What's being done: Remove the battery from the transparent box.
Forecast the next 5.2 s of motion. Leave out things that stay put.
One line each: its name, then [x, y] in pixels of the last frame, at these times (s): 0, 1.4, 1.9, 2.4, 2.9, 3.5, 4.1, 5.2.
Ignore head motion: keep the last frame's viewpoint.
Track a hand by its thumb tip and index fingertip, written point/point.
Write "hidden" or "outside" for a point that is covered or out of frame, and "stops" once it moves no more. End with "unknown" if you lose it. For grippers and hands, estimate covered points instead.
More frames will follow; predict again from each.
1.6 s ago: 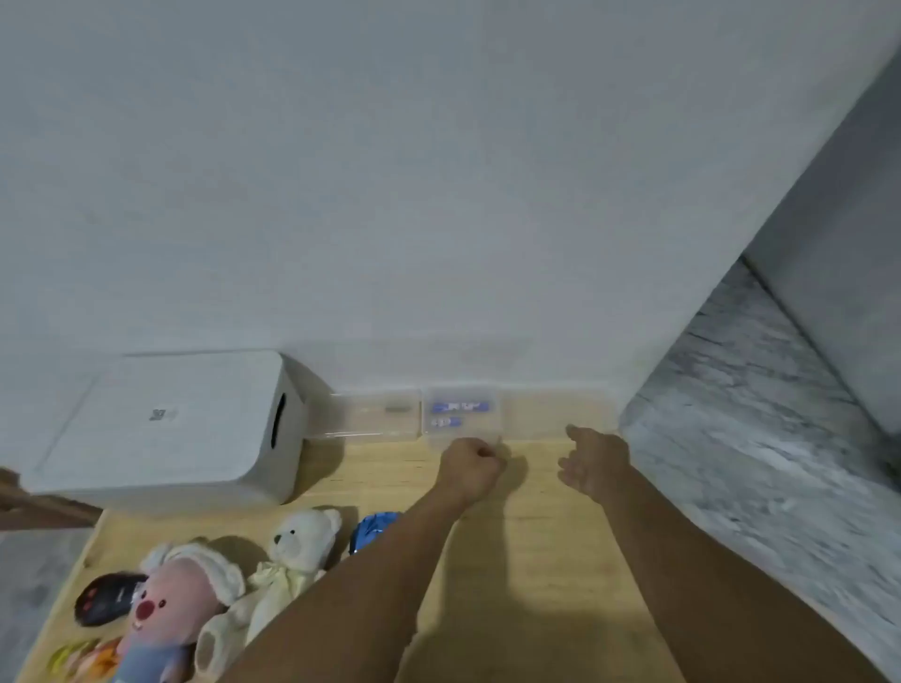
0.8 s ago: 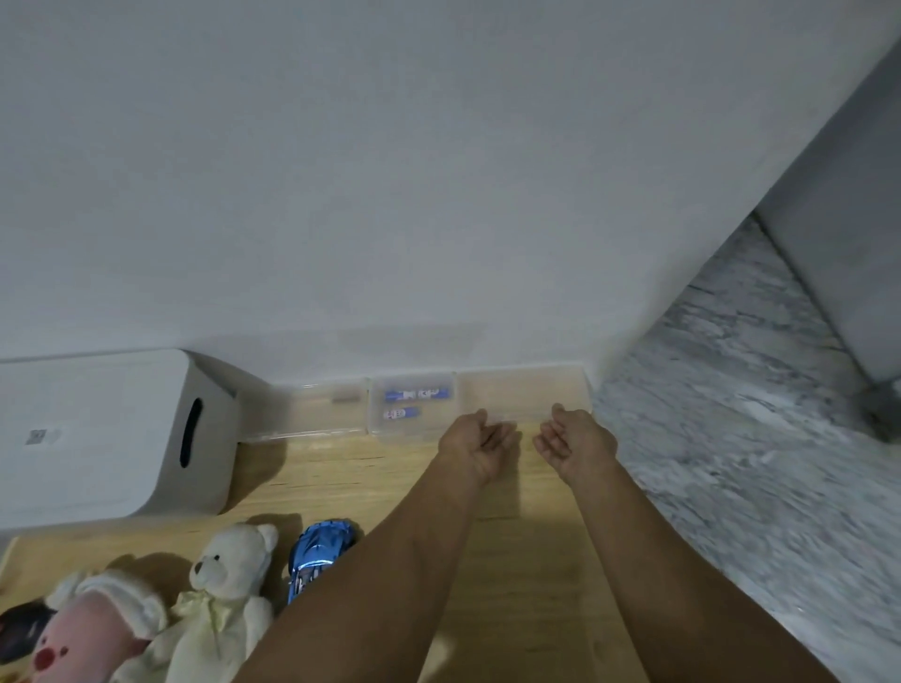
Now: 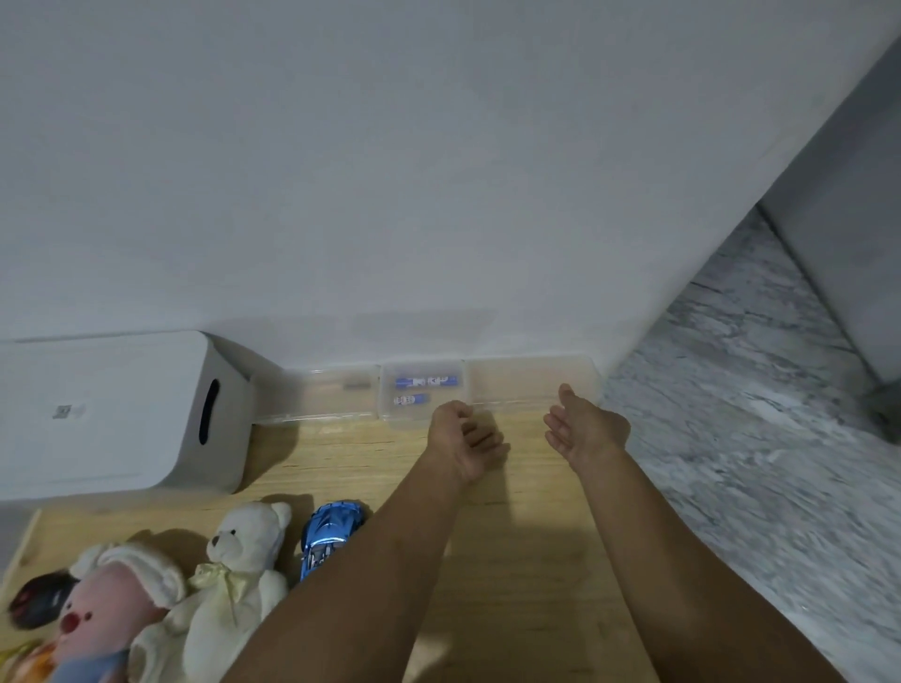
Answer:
small transparent plastic box: [424, 390] [420, 393] [418, 387] [415, 385] stops
bunch of blue and white batteries: [421, 387] [421, 387] [421, 387] [412, 393] [408, 395] [410, 393] [408, 403] [424, 396]
left hand: [478, 415]/[477, 418] [392, 442]/[391, 432] [381, 458]/[385, 402] [382, 420]/[377, 369] [387, 425]/[368, 357] [384, 419]/[366, 352] stops
right hand: [557, 390]/[557, 408] [440, 400]/[431, 409] [431, 395]/[424, 389] [436, 390]/[421, 378] [428, 392]/[422, 387] [425, 391]/[414, 388] [415, 398]/[415, 393] [429, 390]/[422, 386]

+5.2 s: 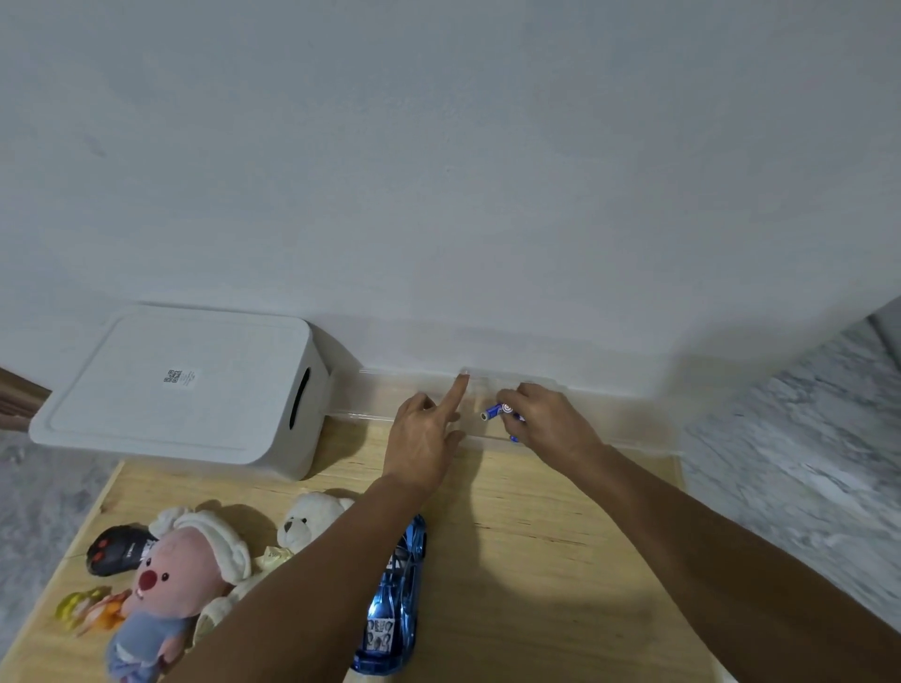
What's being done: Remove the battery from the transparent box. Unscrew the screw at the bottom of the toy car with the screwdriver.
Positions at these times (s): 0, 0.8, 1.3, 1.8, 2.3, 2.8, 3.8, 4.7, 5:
small transparent plastic box: [500, 397] [505, 416] stops
bunch of blue and white batteries: [501, 415] [520, 489] [519, 491] [519, 484] [506, 473] stops
left hand: [460, 429]/[458, 364] [462, 471]/[473, 435] [488, 443]/[480, 419] [478, 476]/[474, 450] [481, 451]/[477, 426] [462, 468]/[473, 435] [366, 410]/[371, 411] [344, 407]/[361, 404] [359, 401]/[367, 395]
right hand: [511, 411]/[503, 406] [546, 490]/[532, 484] [516, 507]/[530, 484] [518, 506]/[533, 479] [524, 486]/[534, 458] [510, 473]/[530, 440] [411, 417]/[409, 427] stops

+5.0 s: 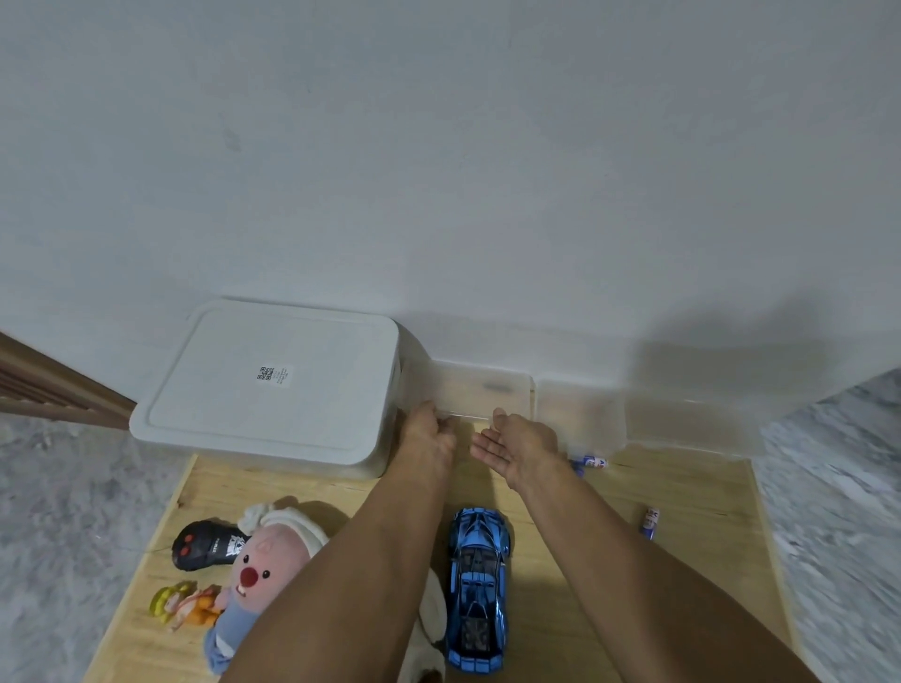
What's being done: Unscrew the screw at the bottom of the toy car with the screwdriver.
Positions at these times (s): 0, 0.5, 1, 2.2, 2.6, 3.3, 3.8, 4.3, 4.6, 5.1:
small black screwdriver: [496, 387] [496, 387] hidden [515, 429] [532, 453] [613, 507] [624, 468] [598, 443] [597, 422] [591, 397]
blue toy car: [477, 589] [477, 589] [477, 589] [477, 589] [472, 571] [489, 539] [522, 504] [506, 479] [522, 467] [526, 449]
black battery cover: hidden hidden hidden hidden hidden hidden hidden [551, 511] [561, 494] [561, 472]
left hand: [436, 399]/[438, 394] [438, 398]/[449, 398] [461, 463]/[436, 403] [457, 459]/[444, 426] [478, 537]/[454, 508] [529, 594]/[494, 530] [591, 555]/[559, 513] [545, 504]/[541, 489] [546, 488]/[534, 437] [549, 461]/[515, 395]
right hand: [490, 415]/[488, 426] [500, 401]/[497, 389] [482, 383]/[490, 415] [531, 428]/[516, 430] [539, 448]/[553, 441] [634, 512]/[655, 499] [658, 475]/[671, 457] [636, 453]/[653, 436] [642, 426]/[663, 413] [624, 406]/[643, 393]

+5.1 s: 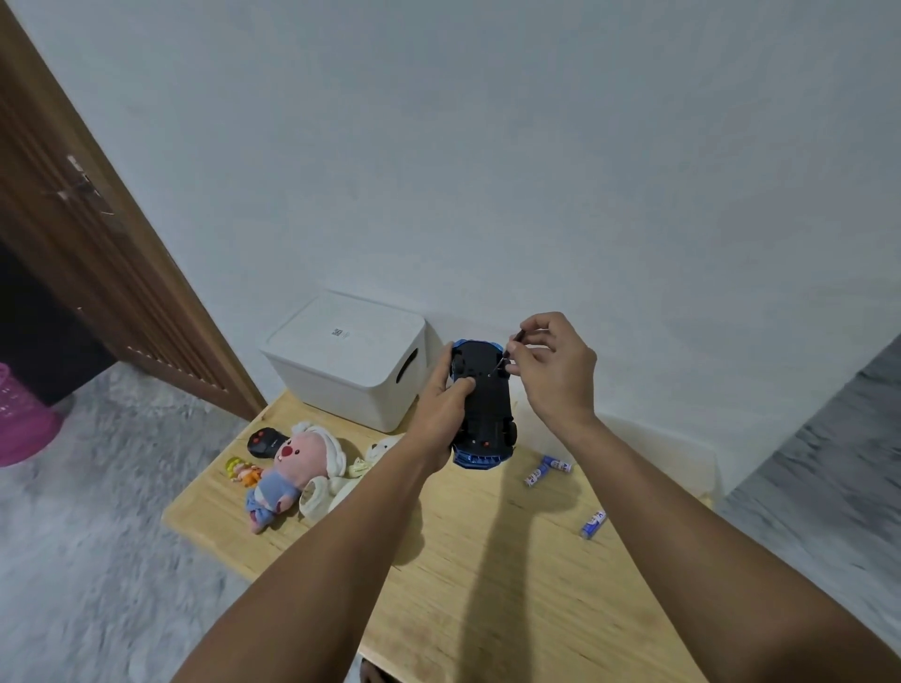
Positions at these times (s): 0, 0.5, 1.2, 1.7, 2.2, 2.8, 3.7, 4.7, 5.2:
blue toy car: [481, 404] [489, 402] [491, 406] [489, 403] [490, 407] [492, 406] [489, 408] [489, 417] [487, 434]
black battery cover: [484, 397] [491, 396] [495, 399] [493, 396] [493, 398] [494, 397] [492, 399] [490, 407] [487, 424]
left hand: [473, 381]/[465, 342] [481, 380]/[471, 335] [483, 380]/[469, 337] [477, 379]/[465, 337] [488, 370]/[470, 342] [488, 373]/[468, 344] [483, 372]/[459, 342] [476, 387]/[461, 348] [476, 402]/[476, 375]
right hand: [517, 344]/[524, 332] [521, 341]/[530, 332] [514, 338]/[511, 326] [505, 334]/[509, 319] [501, 330]/[504, 310] [508, 332]/[509, 318] [510, 334]/[511, 314] [516, 332]/[509, 313] [497, 397]/[491, 394]

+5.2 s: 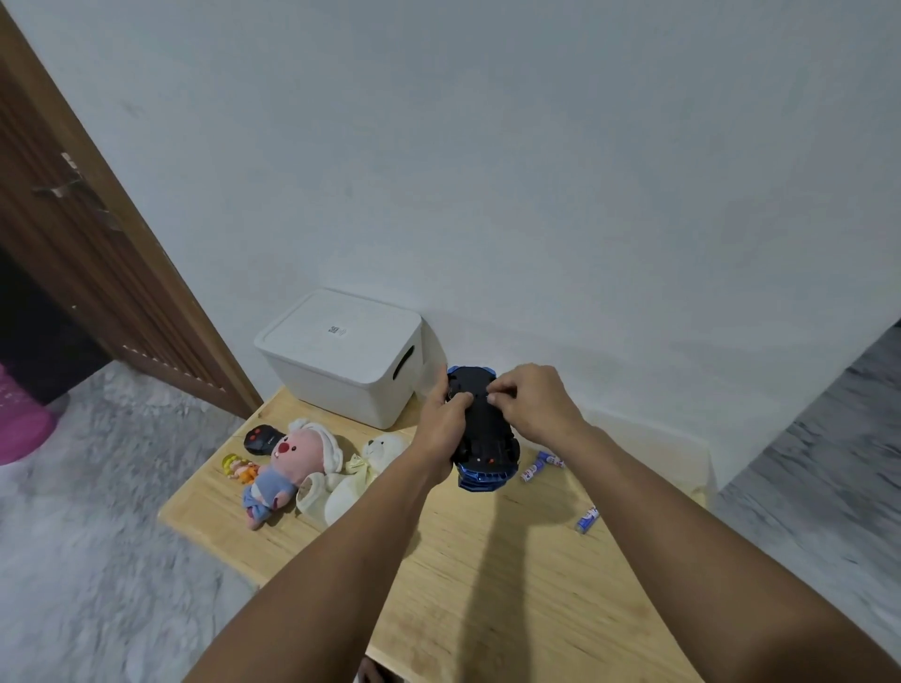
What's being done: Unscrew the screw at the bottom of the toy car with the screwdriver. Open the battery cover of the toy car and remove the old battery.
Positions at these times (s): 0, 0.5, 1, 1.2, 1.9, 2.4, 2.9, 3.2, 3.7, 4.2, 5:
blue toy car: [483, 430] [467, 499] [445, 521] [444, 521] [452, 523] [455, 518] [455, 521] [444, 517] [443, 512] [460, 496] [467, 476]
black battery cover: [483, 420] [465, 487] [447, 511] [446, 509] [454, 512] [458, 507] [461, 509] [480, 468] [486, 484] hidden hidden
blue and white battery: hidden hidden hidden hidden hidden hidden hidden [444, 497] [443, 495] [462, 481] [483, 441]
blue and white battery: hidden hidden hidden hidden hidden hidden hidden [444, 506] [443, 505] [462, 490] [468, 469]
blue and white battery: hidden hidden hidden hidden hidden hidden hidden [444, 516] [443, 515] [469, 501] [473, 478]
left hand: [472, 398]/[472, 370] [456, 465]/[434, 431] [431, 487]/[409, 459] [431, 487]/[409, 460] [430, 506]/[420, 463] [435, 499]/[432, 460] [443, 493]/[440, 465] [425, 492]/[433, 466] [426, 483]/[426, 461] [464, 509]/[449, 451] [468, 489]/[443, 429]
right hand: [493, 393]/[487, 390] [479, 463]/[475, 466] [508, 530]/[502, 525] [504, 523]/[504, 518] [513, 513]/[511, 499] [521, 482]/[507, 475] [457, 497]/[455, 484] [485, 462]/[491, 455] [509, 480]/[504, 475] [483, 487]/[474, 482] [490, 435]/[498, 438]

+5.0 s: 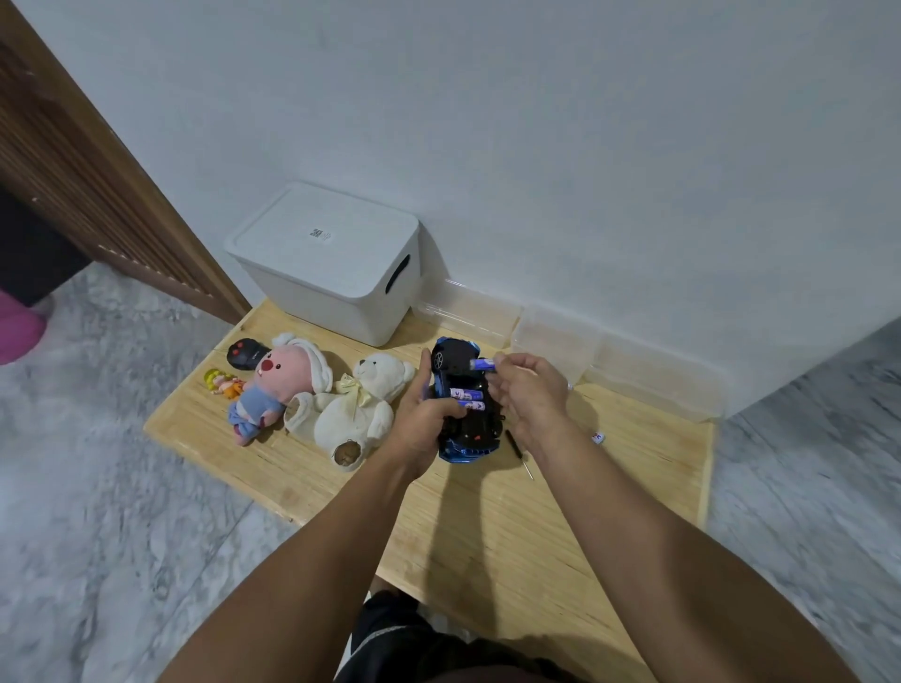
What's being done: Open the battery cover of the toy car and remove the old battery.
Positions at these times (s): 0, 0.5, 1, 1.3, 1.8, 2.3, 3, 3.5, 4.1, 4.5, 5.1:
blue toy car: [466, 401] [473, 397] [474, 398] [472, 396] [468, 398] [460, 400] [462, 387] [462, 381] [466, 388] [468, 391] [462, 395]
blue and white battery: [484, 365] hidden hidden hidden [500, 376] [495, 386] [520, 400] [517, 408] [533, 399] [543, 393] [551, 369]
blue and white battery: [467, 394] [475, 396] [477, 392] [475, 394] [472, 396] [469, 399] hidden hidden hidden [532, 379] [541, 376]
blue and white battery: [472, 404] [480, 407] [482, 405] [481, 405] hidden hidden [462, 392] [465, 388] [472, 388] [518, 358] [532, 358]
left hand: [467, 417]/[441, 351] [471, 417]/[454, 339] [472, 415]/[458, 337] [468, 414]/[457, 335] [462, 409]/[448, 341] [443, 399]/[441, 346] [438, 355]/[429, 331] [440, 352]/[434, 322] [443, 357]/[437, 332] [442, 359]/[437, 334] [438, 364]/[462, 369]
right hand: [493, 359]/[501, 362] [476, 394]/[477, 393] [481, 390]/[483, 388] [462, 387]/[462, 384] [465, 391]/[462, 389] [474, 395]/[456, 386] [497, 383]/[494, 387] [493, 392]/[486, 394] [487, 387]/[481, 382] [524, 361]/[509, 362] [523, 352]/[529, 346]

